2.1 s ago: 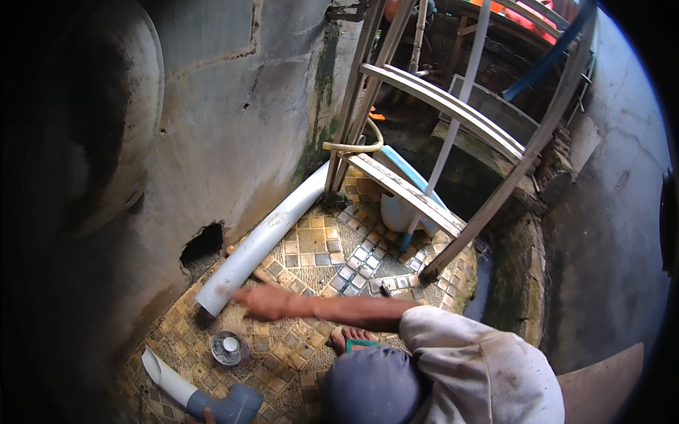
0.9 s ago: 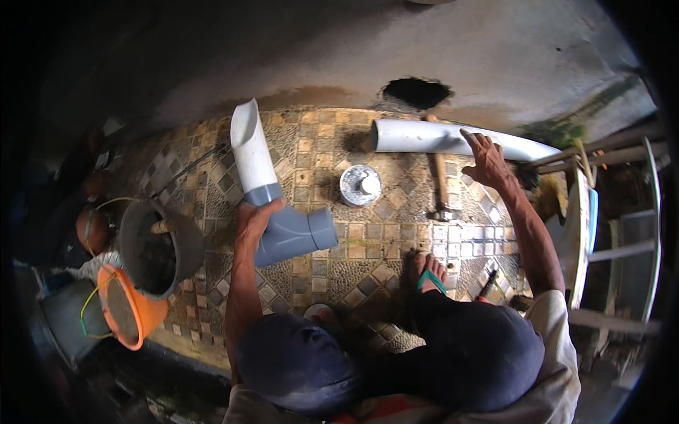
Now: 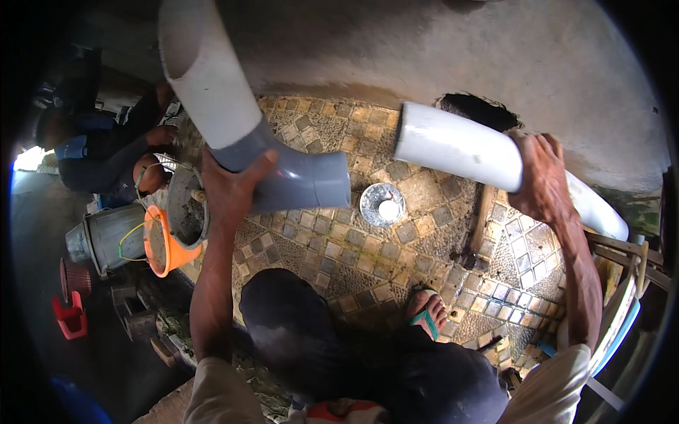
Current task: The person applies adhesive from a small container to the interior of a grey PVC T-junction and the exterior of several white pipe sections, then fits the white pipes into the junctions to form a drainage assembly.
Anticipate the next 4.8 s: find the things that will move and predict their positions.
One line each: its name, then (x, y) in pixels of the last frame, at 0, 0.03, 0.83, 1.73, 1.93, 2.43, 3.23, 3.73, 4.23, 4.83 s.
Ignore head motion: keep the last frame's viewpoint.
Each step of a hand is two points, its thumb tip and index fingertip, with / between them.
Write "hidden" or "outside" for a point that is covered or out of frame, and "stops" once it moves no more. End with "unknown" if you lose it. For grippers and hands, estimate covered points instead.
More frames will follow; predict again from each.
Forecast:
grey PVC T-junction with short angled white pipe: (278, 175) (280, 166) (222, 176) (253, 253) (243, 266) (238, 255) (246, 267) (218, 280) (237, 283) (233, 298)
long white PVC pipe: (503, 163) (503, 159) (443, 174) (447, 244) (454, 259) (451, 264) (462, 277) (480, 274) (495, 287) (518, 301)
left hand: (283, 149)/(250, 129) (273, 145)/(242, 127) (209, 156)/(179, 136) (247, 241)/(236, 201) (206, 265)/(222, 216) (185, 253)/(209, 242) (213, 285)/(217, 259) (205, 307)/(193, 272) (215, 322)/(187, 278) (208, 323)/(174, 281)
right hand: (528, 182)/(524, 134) (520, 179)/(514, 129) (446, 204)/(423, 145) (448, 274)/(417, 234) (449, 282)/(413, 242) (457, 297)/(426, 246) (457, 296)/(462, 228) (574, 238)/(562, 231) (597, 234)/(586, 226) (594, 234)/(586, 225)

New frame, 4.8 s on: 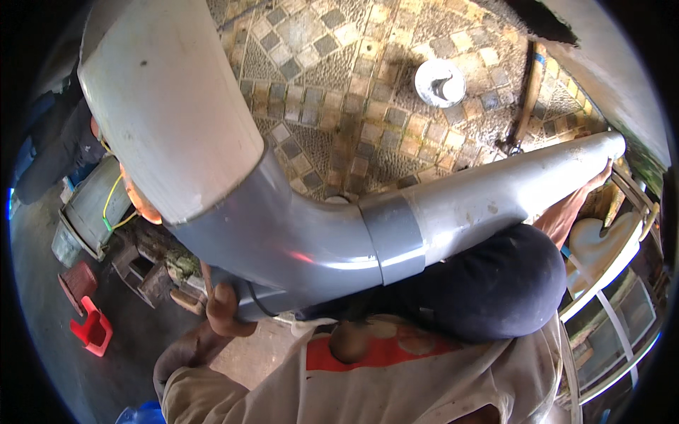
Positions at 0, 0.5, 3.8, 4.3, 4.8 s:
grey PVC T-junction with short angled white pipe: (276, 244) (207, 266) hidden hidden hidden
long white PVC pipe: (522, 185) (482, 161) hidden hidden (94, 219)
left hand: (255, 289)/(193, 263) (231, 279)/(180, 265) unknown
right hand: (603, 148)/(593, 136) (572, 137)/(557, 121) unknown

